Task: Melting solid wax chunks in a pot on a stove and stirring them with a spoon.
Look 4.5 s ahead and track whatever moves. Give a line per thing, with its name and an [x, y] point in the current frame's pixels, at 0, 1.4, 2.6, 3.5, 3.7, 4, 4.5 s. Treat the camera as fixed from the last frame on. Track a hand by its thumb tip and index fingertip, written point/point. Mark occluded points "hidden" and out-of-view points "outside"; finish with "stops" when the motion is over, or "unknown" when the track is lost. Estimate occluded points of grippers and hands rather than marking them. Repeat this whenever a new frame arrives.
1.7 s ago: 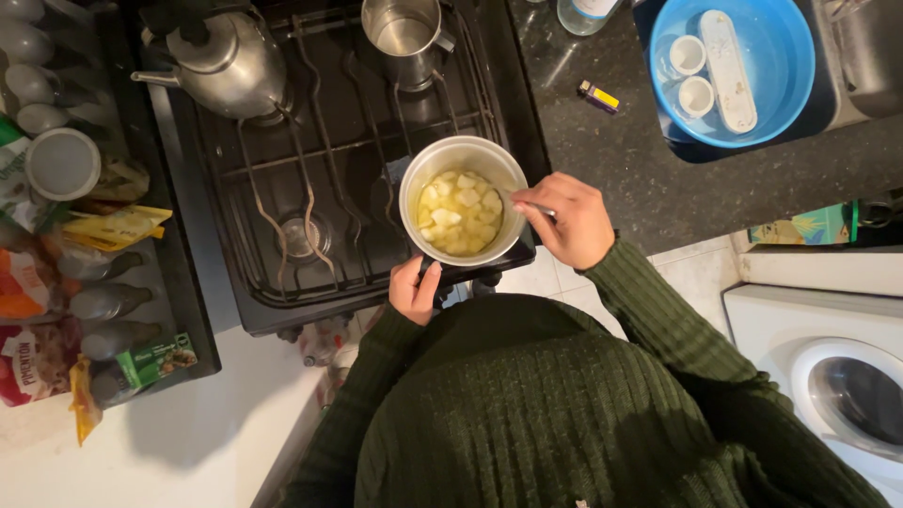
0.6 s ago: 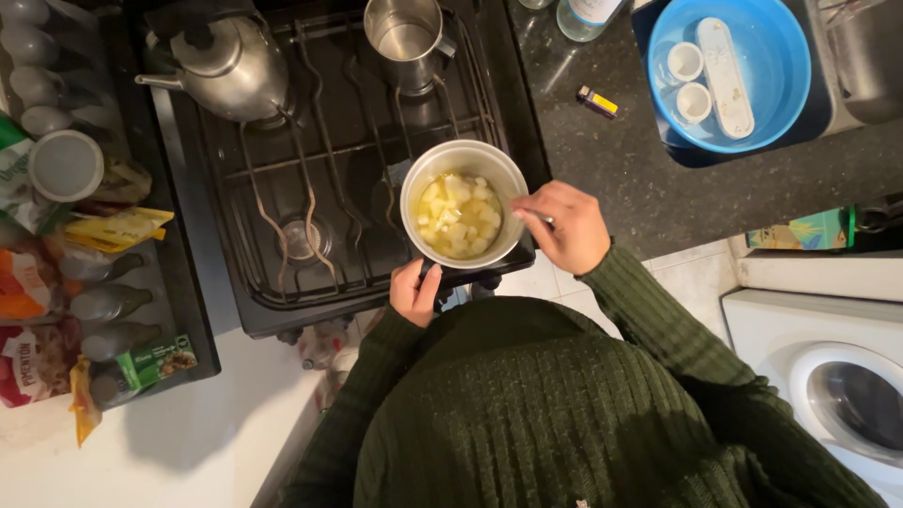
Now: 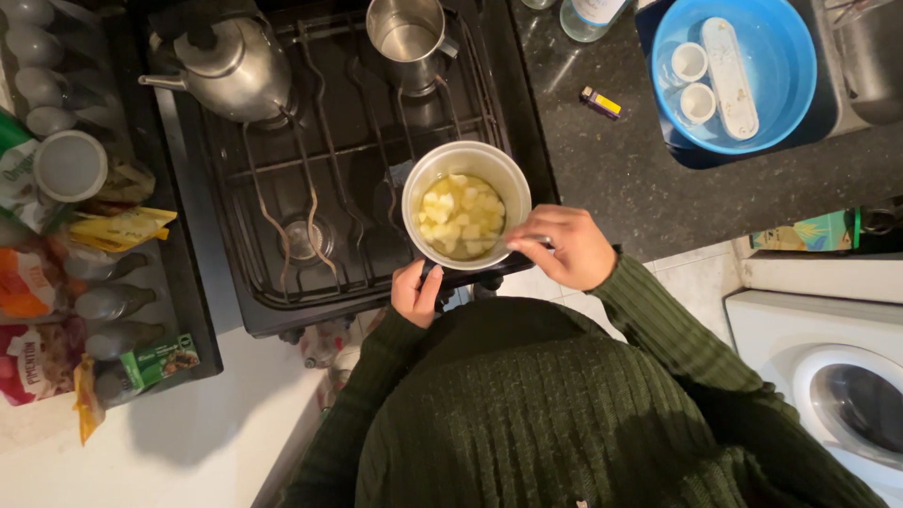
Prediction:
metal spoon: [509, 240] [519, 209] [492, 234] [518, 206] [500, 216] [514, 209] [526, 219]
left hand: [440, 265]/[430, 292] [440, 271]/[437, 282] [442, 264]/[433, 288] [440, 265]/[437, 268] stops
right hand: [513, 242]/[512, 241] [518, 212]/[515, 207] [507, 236]/[504, 235] [528, 209]/[523, 204] [512, 220]/[510, 217] [526, 214]/[521, 210] [523, 220]/[518, 216]

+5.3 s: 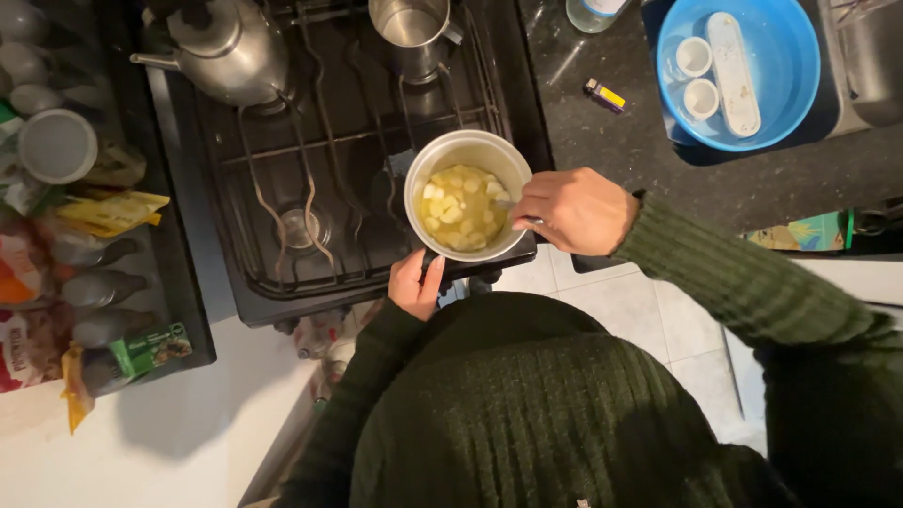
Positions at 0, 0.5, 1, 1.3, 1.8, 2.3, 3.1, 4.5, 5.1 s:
small metal saucepan with wax chunks: [468, 195] [467, 197] [470, 195] [473, 191] [489, 208] stops
metal spoon: [519, 210] [494, 200] [507, 194] [508, 232] [533, 202] [514, 255] [528, 253] [565, 204] [549, 184]
left hand: [444, 255]/[439, 272] [443, 262]/[440, 270] [455, 264]/[446, 253] [460, 262]/[445, 244] [466, 284]/[458, 268] [471, 284]/[463, 270] stops
right hand: [511, 218]/[524, 215] [485, 207]/[506, 212] [517, 200]/[515, 195] [509, 233]/[511, 227] [534, 212]/[533, 202] [526, 261]/[518, 254] [534, 257]/[531, 253] [581, 211]/[575, 206] [557, 193]/[560, 188]

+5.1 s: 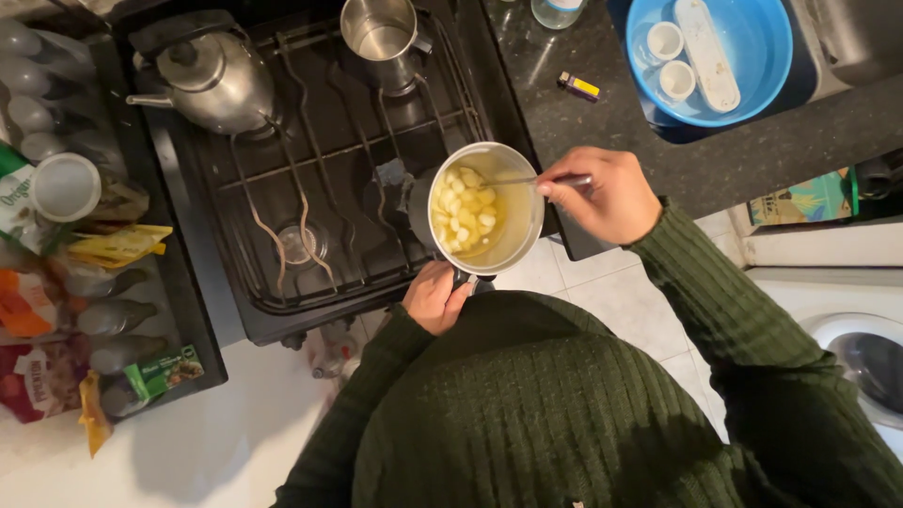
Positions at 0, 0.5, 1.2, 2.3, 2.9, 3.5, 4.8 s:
metal spoon: [533, 181] [534, 203] [541, 199] [521, 215] [526, 214] [524, 226] [518, 237]
right hand: [542, 189]/[545, 183] [538, 201]/[541, 199] [545, 204]/[541, 202] [532, 226]/[531, 220] [534, 233]/[537, 228] [534, 237]/[532, 229] [527, 242]/[523, 236]

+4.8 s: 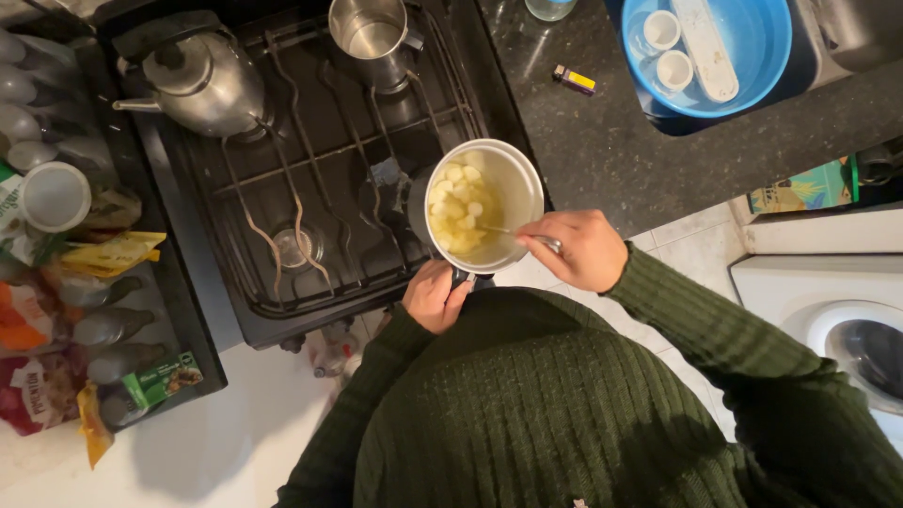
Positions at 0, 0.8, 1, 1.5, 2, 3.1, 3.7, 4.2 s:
small metal saucepan with wax chunks: [484, 206] [485, 208] [484, 207] [469, 203] [462, 201] [442, 194] stops
metal spoon: [514, 234] [518, 201] [505, 214] [506, 247] [476, 196] [471, 205] [467, 158] [476, 172]
left hand: [474, 283]/[465, 274] [475, 285]/[467, 275] [475, 284]/[465, 275] [458, 276]/[455, 271] [448, 270]/[448, 272] [402, 249]/[393, 237] [399, 255]/[393, 241] [397, 253]/[385, 243]
right hand: [523, 240]/[519, 233] [529, 211]/[520, 204] [517, 228]/[510, 223] [516, 246]/[510, 243] [481, 206]/[480, 199] [482, 192]/[491, 200] [461, 163]/[465, 156] [469, 178]/[472, 171]

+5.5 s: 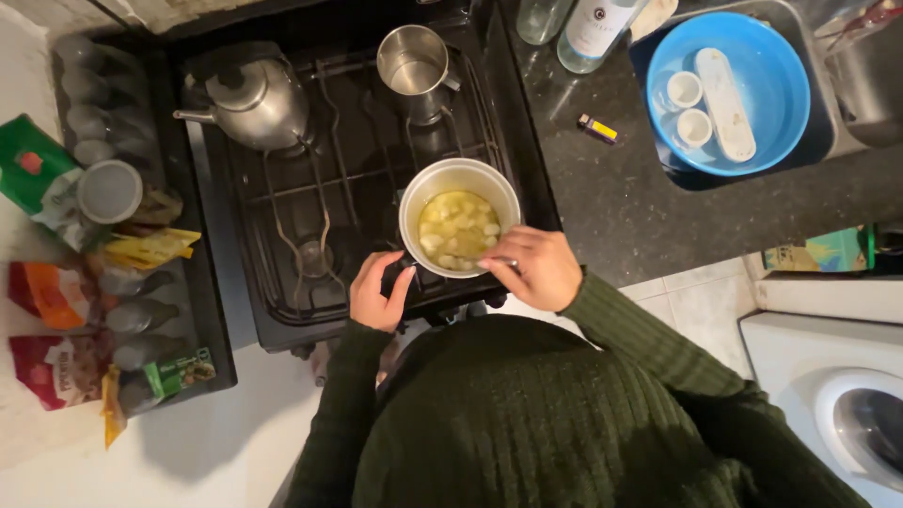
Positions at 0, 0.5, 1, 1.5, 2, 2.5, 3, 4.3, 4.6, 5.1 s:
metal spoon: [481, 262] [479, 237] [474, 244] [472, 241] [501, 209] [492, 237] [475, 249] [497, 238] [484, 238] [476, 225]
right hand: [485, 261]/[485, 257] [475, 233]/[479, 230] [470, 244]/[470, 240] [474, 246]/[480, 242] [500, 212]/[508, 211] [494, 233]/[503, 233] [479, 247]/[483, 245] [489, 242]/[495, 235] [483, 250]/[489, 240] [473, 238]/[478, 230]

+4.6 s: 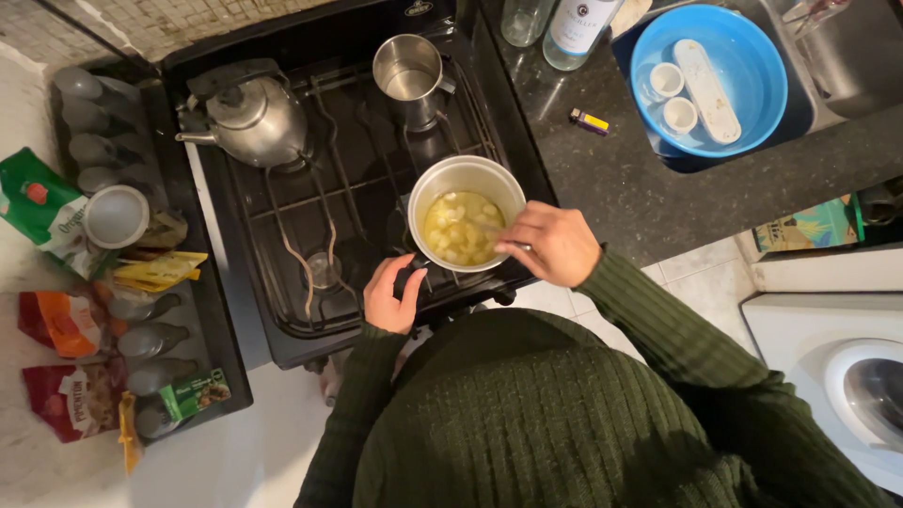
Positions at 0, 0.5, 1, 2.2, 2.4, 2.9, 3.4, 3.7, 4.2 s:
metal spoon: [499, 236] [491, 223] [512, 185] [460, 192] [459, 191] [473, 171] [459, 206] [455, 202] [448, 196]
left hand: [423, 271]/[412, 257] [425, 271]/[413, 257] [423, 270]/[412, 256] [422, 272]/[418, 259] [422, 272]/[416, 260] [426, 274]/[420, 262] [427, 277]/[422, 265] [430, 278]/[425, 267] [432, 280]/[429, 270]
right hand: [500, 246]/[503, 238] [490, 236]/[492, 229] [521, 183]/[522, 183] [461, 180]/[465, 180] [456, 182]/[460, 182] [468, 161]/[468, 165] [452, 202]/[454, 197] [449, 198]/[449, 191] [440, 189]/[441, 185]

